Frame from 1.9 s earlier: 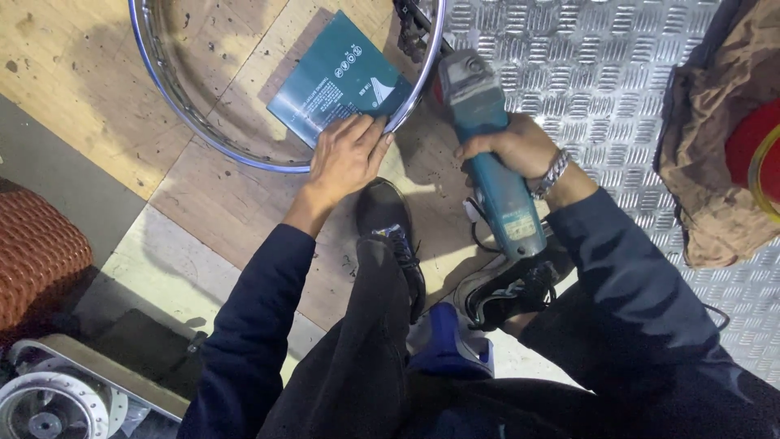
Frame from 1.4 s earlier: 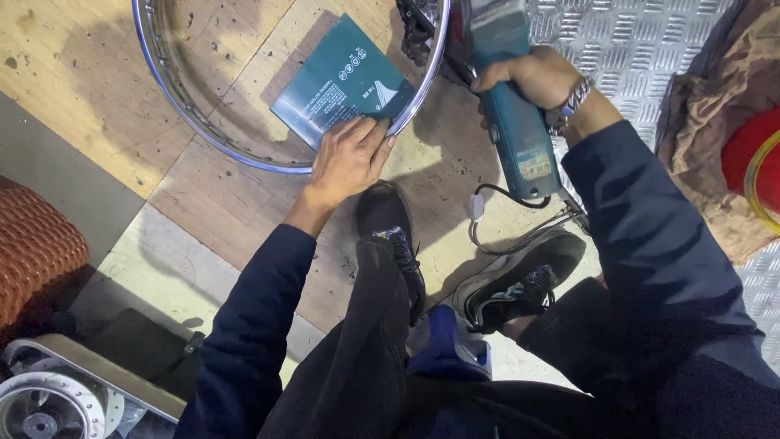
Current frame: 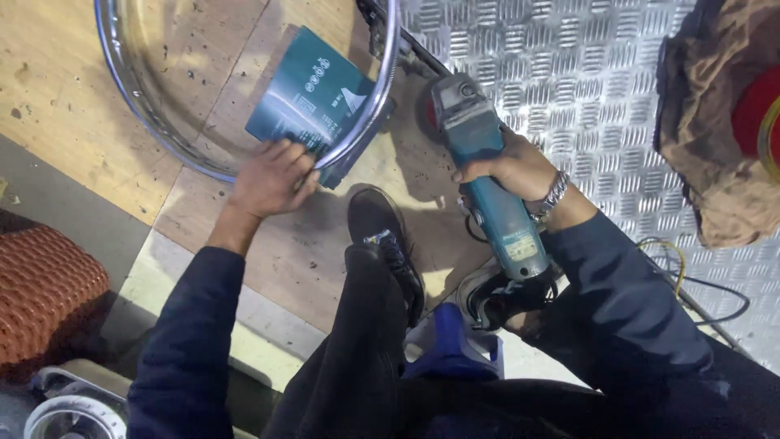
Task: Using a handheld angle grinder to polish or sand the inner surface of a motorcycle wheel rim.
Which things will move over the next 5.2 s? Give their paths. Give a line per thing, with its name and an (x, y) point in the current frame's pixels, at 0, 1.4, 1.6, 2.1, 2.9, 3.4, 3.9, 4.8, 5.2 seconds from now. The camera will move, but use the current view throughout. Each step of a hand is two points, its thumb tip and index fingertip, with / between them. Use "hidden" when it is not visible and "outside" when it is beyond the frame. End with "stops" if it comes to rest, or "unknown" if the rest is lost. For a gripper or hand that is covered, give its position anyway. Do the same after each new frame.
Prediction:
teal angle grinder: (487, 173) (468, 85) (467, 119) (472, 69) (473, 72) (485, 74) (471, 161) (493, 61) (488, 58)
left hand: (317, 173)/(312, 159) (359, 129)/(354, 116) (357, 129)/(354, 116) (356, 142)/(351, 128) (355, 149)/(349, 134) (327, 168)/(321, 154) (364, 122)/(365, 106) (371, 124)/(362, 118) (365, 131)/(357, 123)
right hand: (454, 173)/(476, 135) (423, 81)/(445, 76) (429, 122)/(444, 108) (422, 65)/(442, 38) (427, 76)/(453, 69) (450, 62)/(474, 42) (441, 162)/(453, 140) (440, 44)/(449, 52) (439, 56)/(455, 40)

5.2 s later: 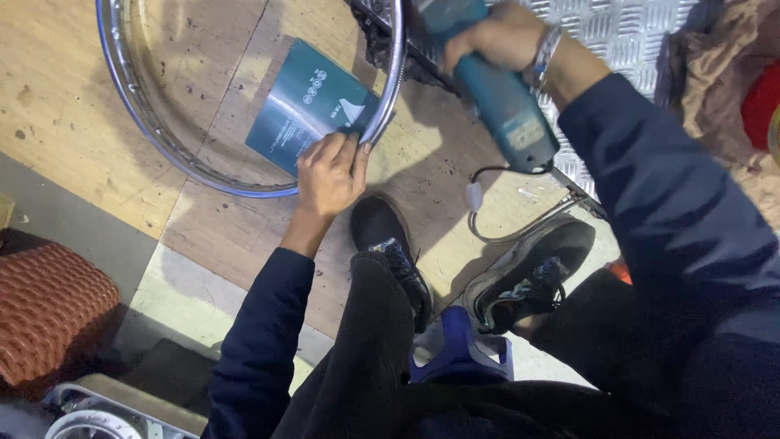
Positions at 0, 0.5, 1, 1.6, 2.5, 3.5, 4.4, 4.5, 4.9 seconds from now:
teal angle grinder: (487, 67) (502, 102) (469, 162) (461, 118) (475, 69) (513, 149) (468, 161) (468, 147) (480, 95)
left hand: (366, 144)/(357, 136) (319, 186)/(309, 180) (362, 133)/(358, 115) (360, 145)/(358, 125) (361, 146)/(359, 126) (348, 180)/(336, 165) (366, 151)/(362, 139) stops
right hand: (438, 67)/(454, 49) (469, 98)/(486, 81) (433, 163)/(443, 136) (429, 124)/(437, 106) (417, 60)/(431, 61) (468, 163)/(485, 131) (433, 161)/(448, 132) (435, 152)/(453, 124) (440, 100)/(454, 98)

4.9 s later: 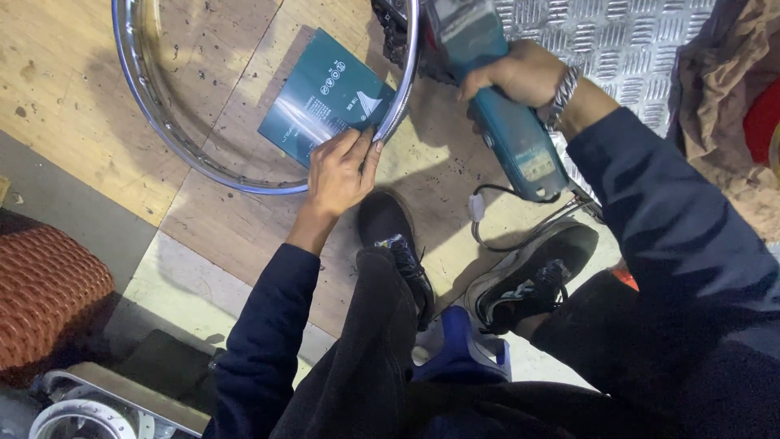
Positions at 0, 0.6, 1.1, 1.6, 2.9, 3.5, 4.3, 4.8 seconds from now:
teal angle grinder: (497, 91) (495, 89) (490, 174) (493, 181) (488, 187) (466, 196) (460, 177) (469, 153)
chrome motorcycle wheel rim: (266, 69) (265, 64) (272, 46) (279, 42) (257, 67) (285, 69) (278, 75) (271, 74)
left hand: (379, 143)/(374, 128) (377, 142)/(373, 129) (365, 138)/(364, 145) (380, 137)/(370, 125) (325, 184)/(304, 175) (375, 132)/(381, 121) (375, 137)/(377, 132) (376, 145)/(373, 134)
right hand: (457, 94)/(470, 94) (451, 91)/(468, 88) (462, 164)/(475, 148) (462, 175)/(478, 161) (453, 186)/(470, 172) (431, 205)/(448, 180) (419, 175)/(440, 154) (426, 158)/(451, 128)

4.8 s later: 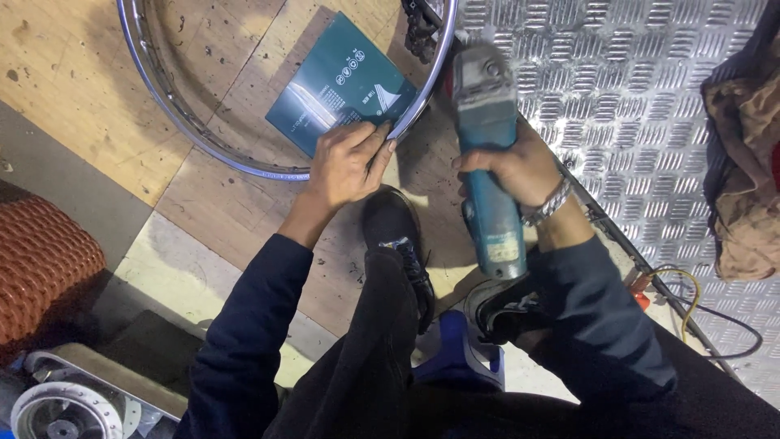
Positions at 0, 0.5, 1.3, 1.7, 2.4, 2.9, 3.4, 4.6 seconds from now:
teal angle grinder: (490, 161) (519, 104) (550, 44) (544, 68) (500, 183) (508, 188) (493, 199) (528, 92)
chrome motorcycle wheel rim: (286, 59) (286, 60) (288, 59) (285, 56) (288, 34) (293, 29) (292, 41) (285, 51)
left hand: (393, 143)/(390, 132) (393, 144)/(390, 125) (393, 146)/(391, 129) (394, 145)/(390, 130) (387, 136)/(386, 134) (417, 108)/(406, 96) (387, 125)/(379, 126) (389, 117)/(370, 143)
right hand: (445, 163)/(473, 132) (481, 91)/(491, 89) (499, 25)/(502, 16) (482, 66)/(504, 42) (471, 188)/(491, 156) (473, 182)/(483, 161) (456, 203)/(468, 177) (488, 68)/(505, 59)

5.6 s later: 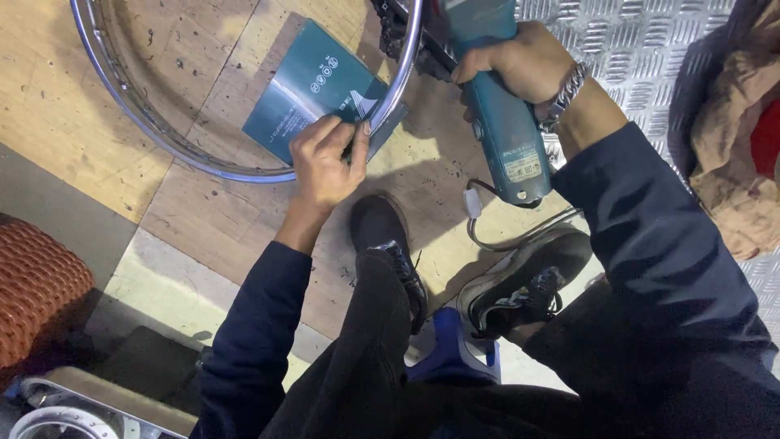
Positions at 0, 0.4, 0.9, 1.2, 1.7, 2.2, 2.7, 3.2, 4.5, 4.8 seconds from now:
teal angle grinder: (500, 91) (467, 177) (460, 186) (527, 127) (618, 144) (533, 177) (489, 187) (467, 159) (591, 176) (562, 183)
chrome motorcycle wheel rim: (246, 61) (244, 62) (240, 66) (241, 78) (262, 65) (264, 51) (272, 49) (279, 46) outside (278, 56)
left hand: (363, 122)/(351, 143) (358, 121)/(351, 149) (350, 121)/(343, 152) (349, 135)/(330, 158) (352, 149)/(333, 138) (385, 140)/(381, 121) (376, 122)/(376, 132) (381, 126)/(371, 150) (304, 88)/(263, 94) (387, 163)/(365, 157)
right hand: (456, 75)/(472, 70) (415, 185)/(438, 152) (421, 195)/(443, 162) (485, 131)/(504, 98) (580, 154)/(598, 99) (498, 186)/(506, 160) (464, 193)/(472, 164) (435, 160)/(449, 132) (539, 185)/(550, 155) (515, 197)/(525, 167)

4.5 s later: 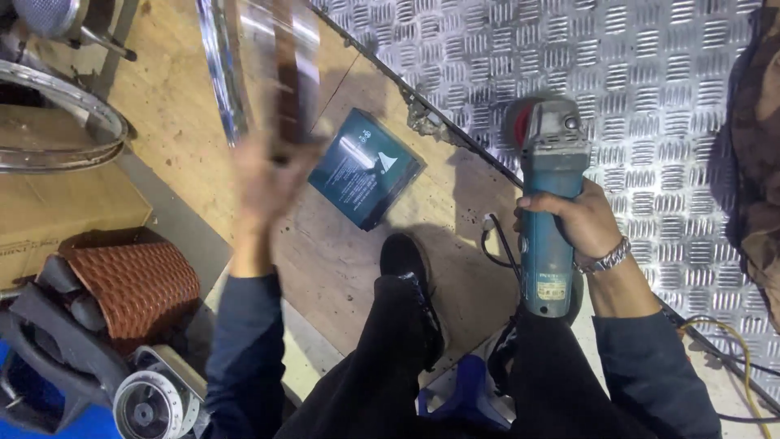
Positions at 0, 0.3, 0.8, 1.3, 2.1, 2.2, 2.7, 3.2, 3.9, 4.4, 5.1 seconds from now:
teal angle grinder: (551, 205) (532, 213) (507, 227) (475, 222) (455, 220) (459, 217) (461, 190) (469, 186) (493, 121) (485, 176) (486, 203)
chrome motorcycle wheel rim: (258, 67) (327, 128) (319, 123) (312, 126) (313, 137) (313, 138) (314, 138) (313, 139) (310, 136) (306, 133) (321, 128)
left hand: (328, 141)/(301, 144) (404, 203)/(386, 198) (398, 164)/(391, 173) (389, 162)/(394, 163) (388, 164)/(388, 176) (389, 165)/(387, 176) (393, 170)/(388, 180) (394, 173)/(390, 180) (395, 174)/(388, 179) (390, 175)/(389, 174) (400, 184)/(395, 183)
right hand: (499, 210)/(521, 190) (486, 222)/(506, 202) (464, 241)/(488, 217) (424, 226)/(458, 192) (416, 216)/(445, 200) (417, 217)/(444, 201) (422, 195)/(452, 177) (433, 190)/(460, 173) (456, 109)/(474, 109) (454, 181)/(474, 161) (447, 211)/(475, 188)

